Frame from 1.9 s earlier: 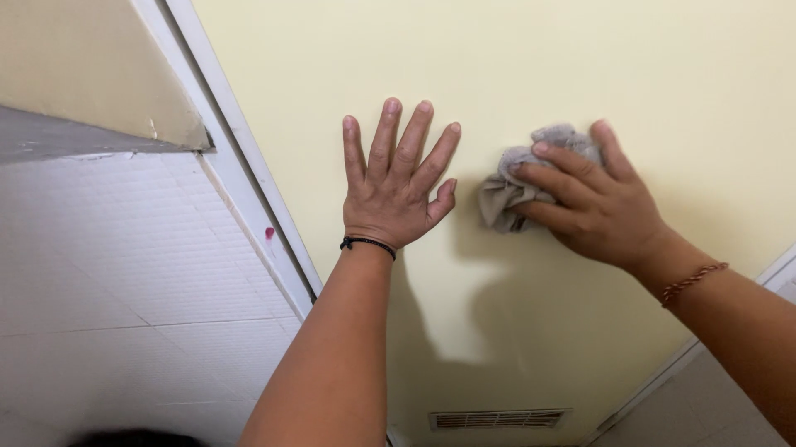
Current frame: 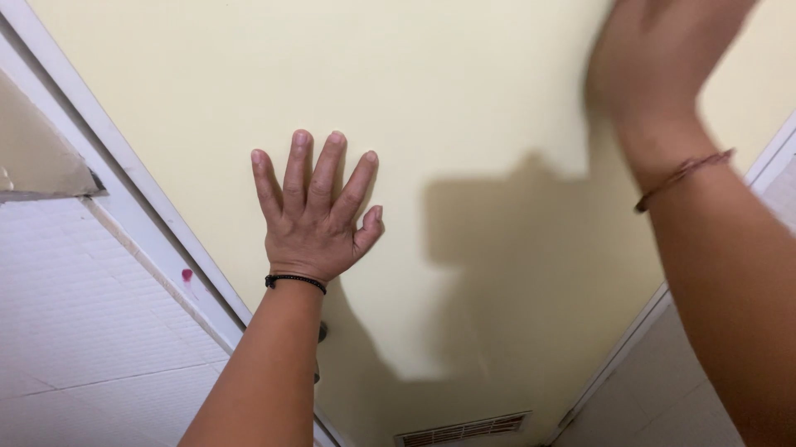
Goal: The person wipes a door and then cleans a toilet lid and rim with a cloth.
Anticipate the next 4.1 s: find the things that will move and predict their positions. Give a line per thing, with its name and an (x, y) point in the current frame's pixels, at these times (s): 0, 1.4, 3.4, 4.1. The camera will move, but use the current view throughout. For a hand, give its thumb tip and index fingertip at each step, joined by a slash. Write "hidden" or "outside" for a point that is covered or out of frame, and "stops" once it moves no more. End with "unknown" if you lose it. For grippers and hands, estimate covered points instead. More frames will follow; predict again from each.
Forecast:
gray cleaning cloth: hidden (527, 191) (206, 3) (346, 59)
right hand: (576, 46)/(555, 17) (544, 198)/(539, 198) (263, 82)/(254, 74) (382, 64)/(363, 55)

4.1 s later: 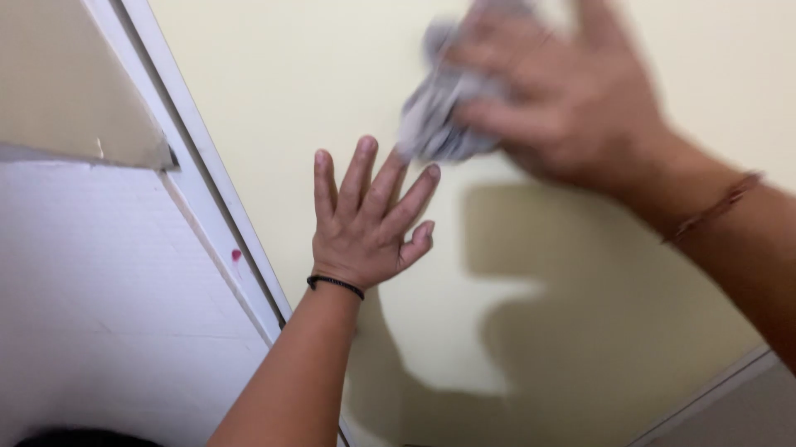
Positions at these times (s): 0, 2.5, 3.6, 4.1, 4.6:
gray cleaning cloth: (458, 89) (394, 1) (383, 28) hidden hidden
left hand: (427, 217)/(433, 171) (417, 58)/outside (337, 48)/(339, 5) unknown
right hand: (493, 98)/(477, 87) (559, 164)/(569, 115) (568, 163)/(580, 118) (579, 162)/(588, 117) (576, 160)/(586, 114)

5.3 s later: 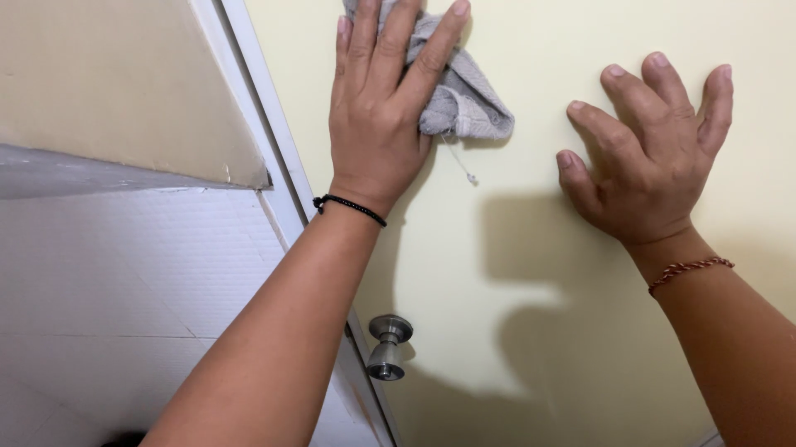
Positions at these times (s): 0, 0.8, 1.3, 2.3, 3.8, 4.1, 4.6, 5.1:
gray cleaning cloth: (450, 84) (485, 122) (463, 128) (507, 179) (560, 208) (745, 81) (571, 237) (554, 196)
left hand: (436, 80)/(461, 16) (494, 170)/(500, 67) (474, 198)/(427, 71) (407, 163)/(380, 100) (407, 164)/(377, 103) (412, 155)/(379, 97) (409, 170)/(376, 113) (410, 163)/(376, 106)
right hand: (568, 151)/(579, 113) (537, 159)/(569, 98) (458, 150)/(438, 125) (517, 174)/(483, 145) (563, 222)/(547, 187) (698, 140)/(730, 102) (545, 251)/(539, 236) (558, 202)/(554, 182)

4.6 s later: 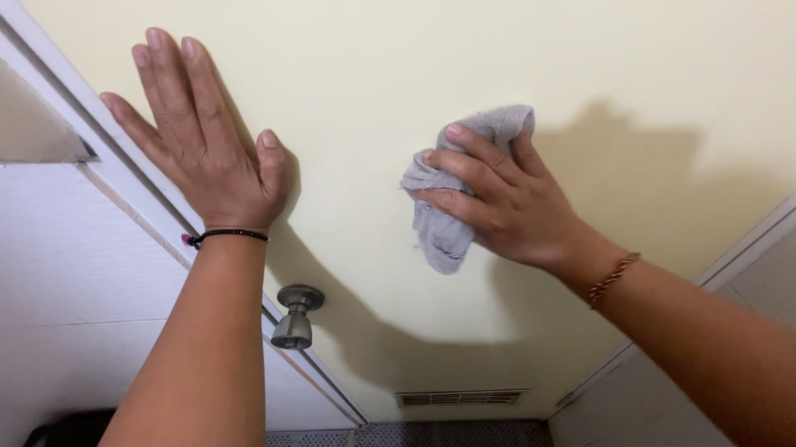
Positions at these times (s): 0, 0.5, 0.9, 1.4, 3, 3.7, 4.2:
gray cleaning cloth: (458, 184) (427, 139) (444, 148) (461, 110) (475, 64) (427, 161) (535, 114)
left hand: (256, 122)/(190, 47) (256, 113)/(186, 36) (256, 118)/(185, 36) (252, 112)/(180, 29) (279, 124)/(226, 39) (276, 107)/(216, 30) (274, 115)/(225, 54)
right hand: (435, 201)/(421, 188) (434, 146)/(424, 122) (441, 171)/(424, 145) (483, 104)/(486, 67) (486, 63)/(493, 35) (437, 166)/(405, 148) (522, 119)/(537, 74)

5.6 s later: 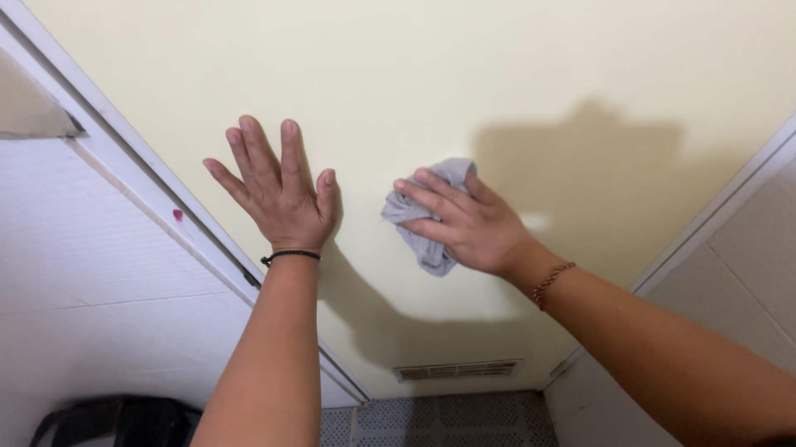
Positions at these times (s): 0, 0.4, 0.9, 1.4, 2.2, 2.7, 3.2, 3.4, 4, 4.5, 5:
gray cleaning cloth: (429, 214) (442, 85) (485, 75) (500, 70) (402, 128) (529, 90) (345, 112) (347, 154) (320, 285) (295, 409) outside
right hand: (430, 224)/(407, 219) (447, 104)/(436, 57) (487, 71)/(495, 14) (514, 61)/(522, 7) (407, 153)/(381, 127) (519, 90)/(548, 39) (384, 97)/(349, 76) (372, 165)/(338, 157) unknown

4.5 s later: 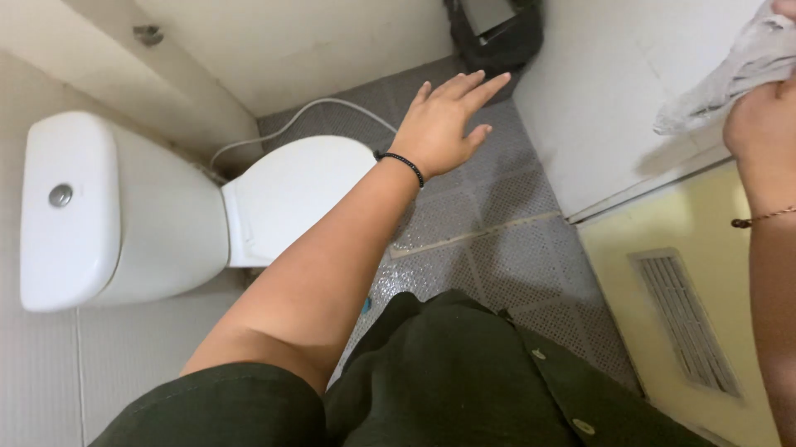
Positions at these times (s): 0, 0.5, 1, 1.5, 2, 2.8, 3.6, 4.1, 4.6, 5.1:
gray cleaning cloth: (734, 72) (420, 128) (326, 216) (285, 217) (287, 225) (289, 231) (230, 138) (293, 170) (313, 183) (320, 200)
left hand: (486, 131)/(503, 72) (305, 215)/(288, 168) (272, 274)/(244, 243) (272, 263)/(243, 243) (285, 247)/(264, 227) (273, 261)/(262, 236) (279, 259)/(266, 233) (279, 258)/(267, 231) (284, 262)/(275, 235) (282, 262)/(273, 235)
right hand: (766, 52)/(757, 11) (423, 115)/(402, 84) (339, 208)/(303, 199) (296, 208)/(259, 209) (298, 222)/(265, 223) (300, 237)/(261, 234) (246, 145)/(234, 124) (302, 185)/(281, 165) (321, 201)/(303, 175) (325, 227)/(304, 188)

